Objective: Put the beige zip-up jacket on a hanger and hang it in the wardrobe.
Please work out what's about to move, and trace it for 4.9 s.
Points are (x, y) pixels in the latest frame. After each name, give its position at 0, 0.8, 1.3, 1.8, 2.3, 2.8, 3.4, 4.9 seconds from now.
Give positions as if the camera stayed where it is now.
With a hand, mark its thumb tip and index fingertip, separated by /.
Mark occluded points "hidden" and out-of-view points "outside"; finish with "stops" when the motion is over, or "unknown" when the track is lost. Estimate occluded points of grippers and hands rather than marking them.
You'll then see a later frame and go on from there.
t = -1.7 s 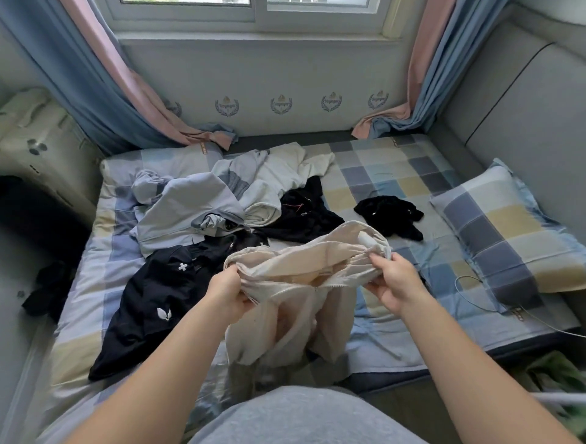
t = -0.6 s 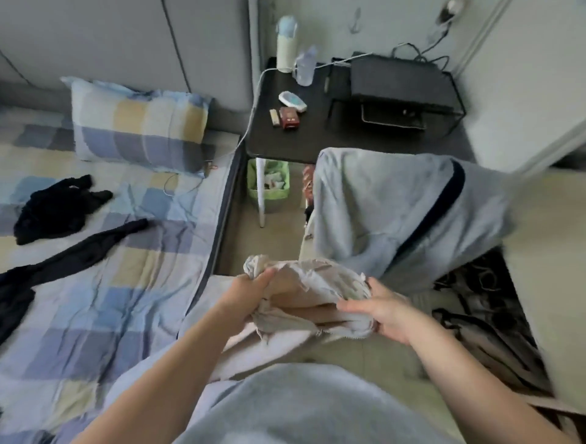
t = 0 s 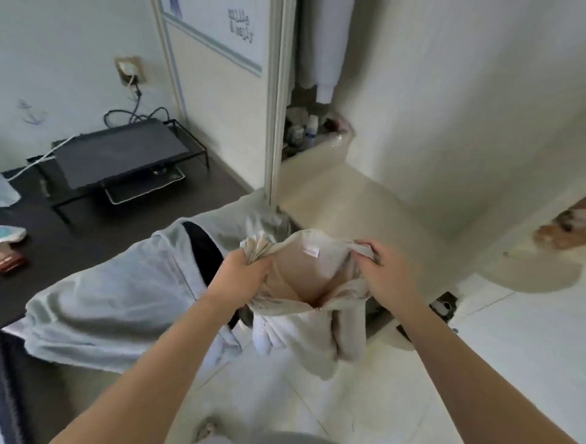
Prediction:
beige zip-up jacket: (309, 302) outside outside outside outside outside outside hidden
left hand: (268, 258)/(264, 271) outside outside outside outside outside unknown
right hand: (356, 249)/(346, 248) outside unknown

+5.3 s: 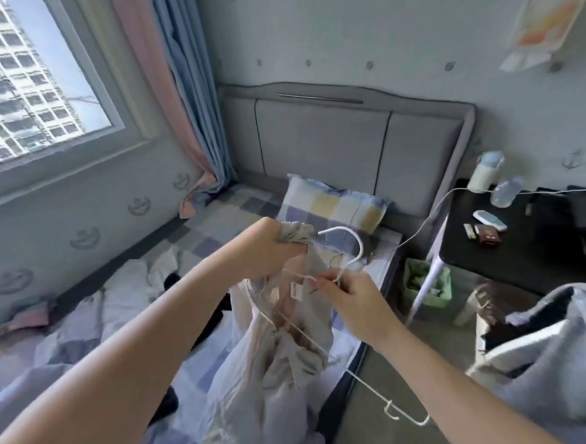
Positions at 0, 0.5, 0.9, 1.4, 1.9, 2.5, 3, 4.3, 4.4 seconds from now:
beige zip-up jacket: (270, 352) (283, 365) (284, 355) (288, 366) (289, 358) (283, 368) (279, 376) (339, 359) (339, 357)
white wire hanger: (330, 320) (338, 343) (325, 317) (318, 320) (311, 275) (299, 289) (274, 323) (331, 308) (332, 305)
left hand: (302, 250)/(292, 259) (307, 280)/(306, 262) (284, 279)/(287, 290) (303, 294)/(301, 306) (287, 273)/(295, 285) (273, 280)/(275, 298) (266, 304)/(271, 315) (268, 277)/(277, 271) (257, 254)/(265, 253)
right hand: (312, 274)/(309, 291) (334, 303)/(326, 306) (358, 300)/(350, 305) (341, 302)/(331, 305) (303, 331)/(304, 298) (322, 365)/(322, 368) (389, 358)/(377, 361) (336, 275)/(343, 289) (341, 274)/(348, 290)

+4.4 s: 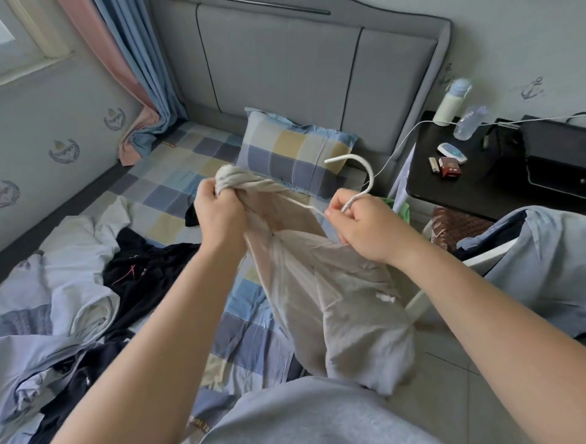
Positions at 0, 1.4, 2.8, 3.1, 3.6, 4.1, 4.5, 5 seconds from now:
beige zip-up jacket: (325, 293) (323, 275) (324, 269) (310, 265) (312, 262) (314, 262) (339, 257) (344, 266)
white wire hanger: (316, 243) (314, 199) (315, 191) (302, 192) (311, 198) (305, 195) (334, 201) (356, 205)
left hand: (224, 193)/(234, 190) (305, 190)/(286, 186) (256, 176)/(267, 175) (245, 179)/(259, 173) (261, 189)/(286, 180) (260, 183)/(280, 179) (281, 189)/(302, 180) (314, 174)/(317, 170)
right hand: (325, 207)/(332, 224) (308, 156)/(332, 180) (371, 171)/(373, 151) (402, 207)/(396, 197) (413, 142)/(405, 143) (418, 204)/(408, 203) (408, 157)/(402, 142) (380, 193)/(381, 211)

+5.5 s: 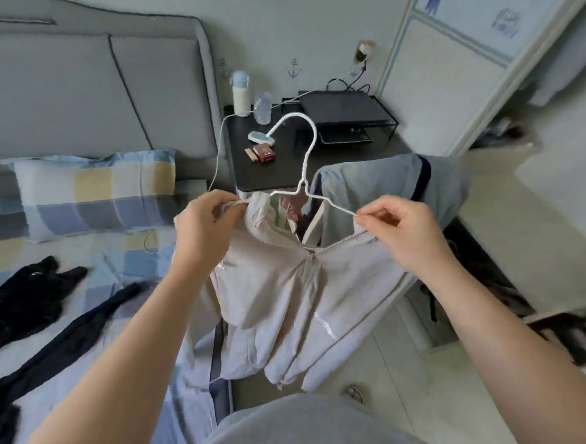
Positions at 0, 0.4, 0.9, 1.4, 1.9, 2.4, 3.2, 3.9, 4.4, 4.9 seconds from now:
beige zip-up jacket: (298, 288) (465, 268) (577, 250) outside outside outside outside outside outside outside
white wire hanger: (298, 220) (484, 197) outside outside outside outside outside outside outside outside
left hand: (241, 203)/(243, 203) (416, 178)/(422, 179) (541, 167)/(553, 164) outside outside outside outside outside outside outside
right hand: (356, 218)/(356, 218) (550, 223)/(558, 228) outside outside outside outside outside outside outside outside

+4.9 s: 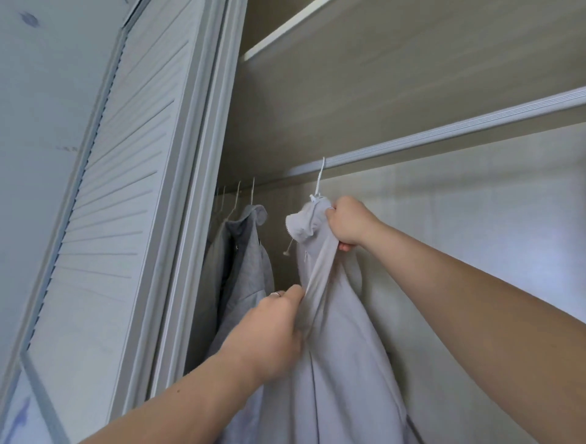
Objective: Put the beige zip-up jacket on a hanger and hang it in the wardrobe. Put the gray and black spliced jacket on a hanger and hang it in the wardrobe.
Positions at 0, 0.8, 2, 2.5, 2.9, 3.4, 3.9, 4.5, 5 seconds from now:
beige zip-up jacket: (330, 339) (264, 337) hidden hidden hidden hidden hidden hidden hidden
white wire hanger: (317, 211) (263, 219) hidden hidden hidden hidden hidden hidden hidden
left hand: (289, 324)/(297, 319) (234, 320)/(246, 303) unknown
right hand: (337, 216)/(335, 229) (271, 223)/(274, 231) unknown

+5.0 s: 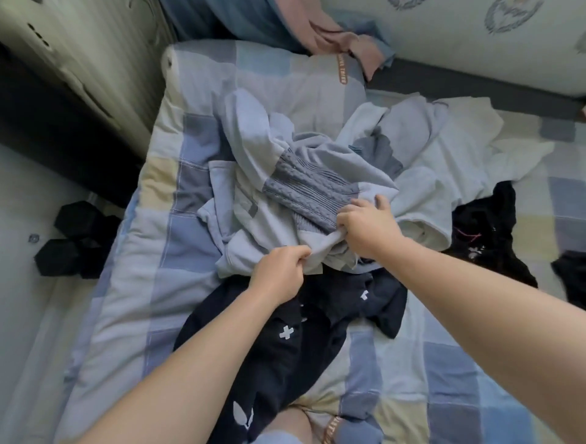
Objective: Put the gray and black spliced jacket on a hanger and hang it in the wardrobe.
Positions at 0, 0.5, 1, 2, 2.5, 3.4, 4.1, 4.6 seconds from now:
gray and black spliced jacket: (311, 192) (372, 293) (438, 374) (413, 302) (396, 302) outside hidden hidden
left hand: (296, 258)/(305, 264) (419, 427)/(427, 433) outside (367, 247)/(379, 221) (359, 235)/(363, 226) outside unknown
right hand: (353, 233)/(346, 234) (486, 427)/(481, 425) outside (409, 263)/(426, 234) (381, 272)/(388, 269) outside unknown

